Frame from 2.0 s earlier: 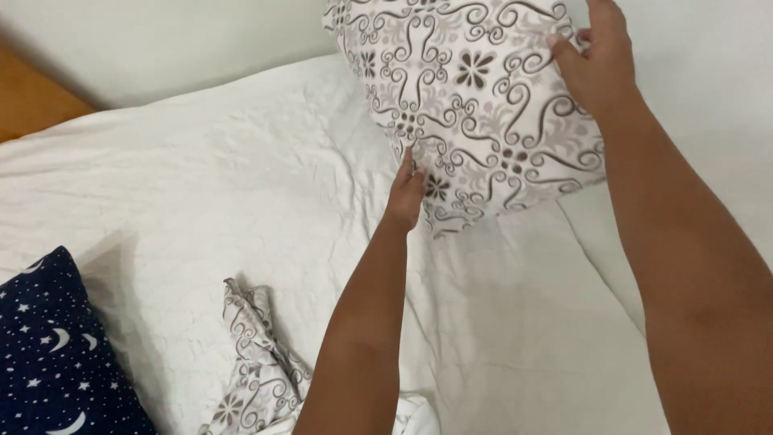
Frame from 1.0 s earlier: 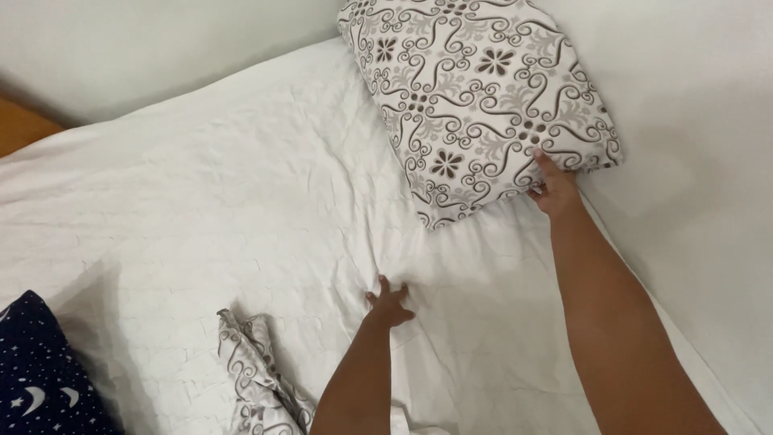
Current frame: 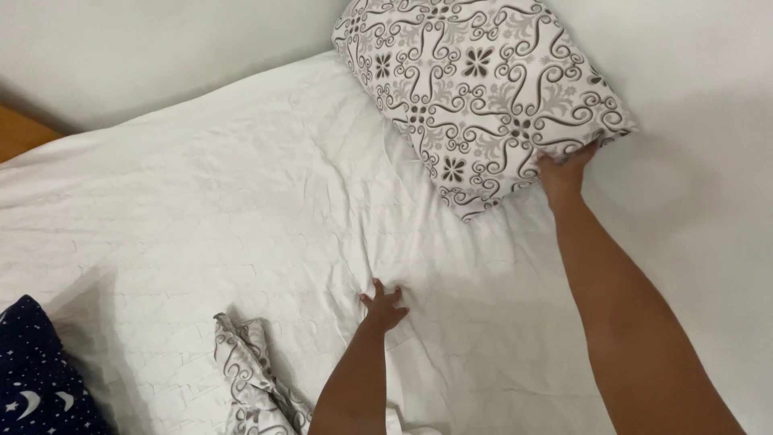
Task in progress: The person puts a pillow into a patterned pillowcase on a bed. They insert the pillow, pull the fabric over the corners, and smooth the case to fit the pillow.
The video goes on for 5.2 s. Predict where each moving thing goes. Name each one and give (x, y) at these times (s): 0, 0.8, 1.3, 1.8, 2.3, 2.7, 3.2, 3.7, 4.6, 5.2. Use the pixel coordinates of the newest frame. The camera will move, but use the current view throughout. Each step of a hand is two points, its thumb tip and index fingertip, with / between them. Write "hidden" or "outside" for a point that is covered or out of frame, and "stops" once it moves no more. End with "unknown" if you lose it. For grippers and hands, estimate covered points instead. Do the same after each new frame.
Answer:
pillow in grey scroll-patterned case: (477, 97) (509, 208) stops
grey scroll-patterned pillowcase: (254, 381) (254, 381) (254, 381) (254, 381) (254, 381) (254, 381) (254, 381) (326, 340) outside outside
crumpled white cloth: (402, 425) (402, 425) (402, 425) (391, 424) outside outside outside outside outside outside
left hand: (408, 314)/(399, 291) (320, 404)/(316, 382) outside outside outside outside outside outside outside outside
right hand: (542, 154)/(598, 136) (433, 391)/(430, 338) outside/(376, 405) outside outside outside outside/(327, 401) (337, 420)/(382, 377) outside outside

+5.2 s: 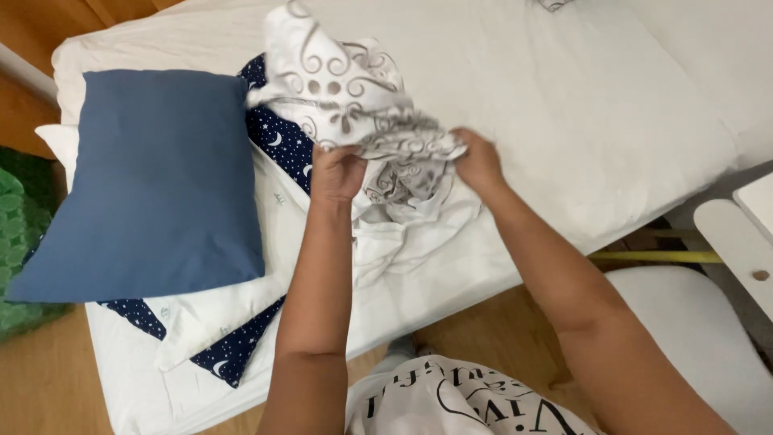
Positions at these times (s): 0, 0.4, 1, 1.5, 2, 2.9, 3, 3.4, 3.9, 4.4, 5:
grey scroll-patterned pillowcase: (362, 115) (409, 143) (283, 236) (192, 221) (152, 191) (178, 209) (167, 207) (167, 220) (182, 223) (192, 203) (107, 225)
left hand: (356, 142)/(345, 114) (318, 166)/(333, 152) (211, 215)/(226, 193) (147, 207)/(157, 187) (57, 196)/(69, 166) (212, 203)/(223, 175) (207, 215)/(228, 171) (209, 175)/(246, 170) (217, 179)/(221, 141) (95, 170)/(69, 125) (246, 201)/(236, 170)
right hand: (456, 152)/(450, 136) (490, 66)/(503, 29) (375, 221)/(373, 211) (329, 249)/(326, 230) (361, 93)/(347, 90) (244, 194)/(246, 187) (241, 203)/(241, 191) (239, 216)/(237, 207) (280, 210)/(297, 160) (373, 221)/(372, 220) (299, 218)/(288, 188)

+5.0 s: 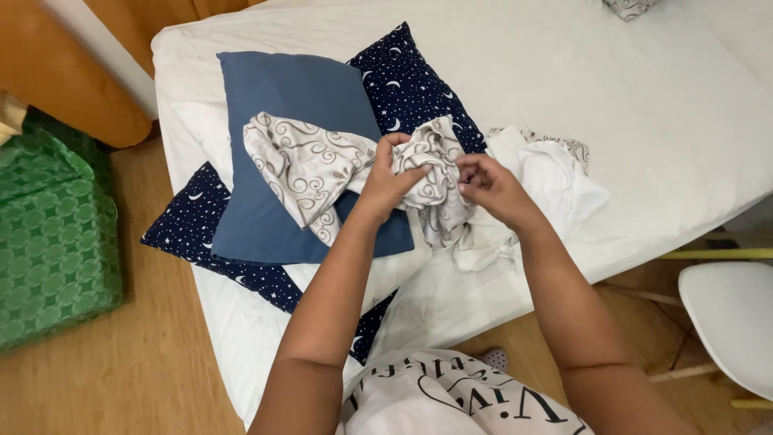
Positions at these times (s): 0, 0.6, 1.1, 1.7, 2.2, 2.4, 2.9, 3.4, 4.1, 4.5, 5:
grey scroll-patterned pillowcase: (368, 169) (386, 168) (373, 181) (399, 192) (413, 187) (420, 167) (469, 180) (446, 218) (514, 205) (540, 194) (501, 151)
left hand: (429, 169)/(414, 140) (363, 157)/(366, 149) (389, 161)/(399, 148) (376, 201)/(393, 165) (413, 192)/(405, 174) (378, 167)/(373, 139) (401, 150)/(407, 142) (457, 187)/(432, 126) (465, 164)/(463, 150) (489, 183)/(486, 151) (403, 139)/(401, 137)
right hand: (464, 191)/(457, 161) (469, 192)/(457, 195) (438, 175)/(452, 153) (514, 141)/(489, 142) (524, 139)/(511, 138) (582, 134)/(568, 134) (548, 151)/(584, 132) (501, 176)/(491, 178) (556, 179)/(559, 171) (592, 123)/(575, 119) (630, 124)/(619, 112)

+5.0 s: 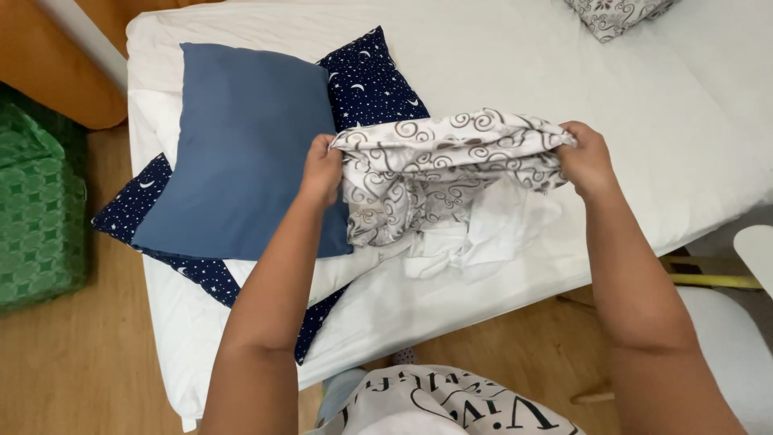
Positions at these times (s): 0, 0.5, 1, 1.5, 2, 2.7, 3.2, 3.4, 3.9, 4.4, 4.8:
grey scroll-patterned pillowcase: (435, 163) (385, 216) (365, 192) (383, 205) (343, 216) (370, 211) (362, 203) (367, 213) (352, 220) (339, 194) (349, 198)
left hand: (341, 145)/(341, 142) (386, 207)/(366, 119) (320, 160)/(319, 147) (321, 180)/(320, 157) (346, 174)/(360, 178) (340, 191)/(359, 180) (352, 150)/(372, 161) (346, 160)/(370, 170) (355, 201)/(363, 181) (317, 148)/(344, 149) (355, 198)/(365, 173)
right hand: (556, 146)/(550, 134) (395, 169)/(399, 146) (425, 174)/(430, 162) (424, 167)/(399, 149) (361, 198)/(370, 155) (418, 155)/(427, 148) (361, 188)/(359, 172) (379, 217)/(370, 188) (378, 193)/(367, 173) (387, 207)/(384, 203) (390, 154)/(385, 158)

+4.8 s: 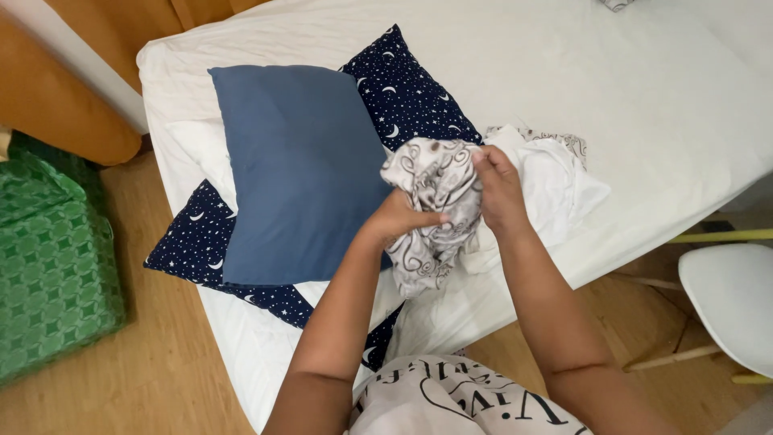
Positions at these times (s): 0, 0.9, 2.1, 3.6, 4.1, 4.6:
grey scroll-patterned pillowcase: (431, 205) (440, 219) (414, 200) (443, 231) (418, 181) (432, 199)
left hand: (441, 204)/(442, 178) (447, 210)/(445, 185) (433, 192)/(432, 167) (415, 206)/(427, 209) (396, 171)/(420, 169) (434, 217)/(414, 195)
right hand: (471, 155)/(464, 160) (484, 163)/(483, 157) (454, 169)/(447, 170) (503, 135)/(488, 137) (453, 196)/(475, 181) (488, 173)/(471, 155)

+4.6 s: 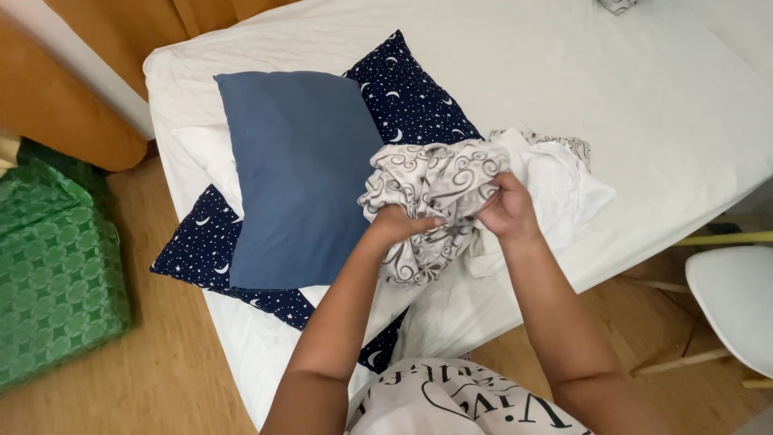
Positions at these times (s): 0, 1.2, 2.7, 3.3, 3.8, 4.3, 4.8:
grey scroll-patterned pillowcase: (435, 199) (384, 193) (413, 206) (445, 166) (416, 205) (443, 188) (472, 170)
left hand: (437, 218)/(417, 195) (350, 169)/(368, 146) (413, 187)/(425, 179) (319, 177)/(329, 159) (408, 200)/(416, 175) (344, 177)/(342, 150) (320, 135)/(314, 95)
right hand: (490, 174)/(474, 155) (437, 242)/(442, 236) (455, 185)/(470, 185) (694, 132)/(692, 136) (461, 185)/(477, 157) (566, 130)/(565, 127) (632, 101)/(638, 107)

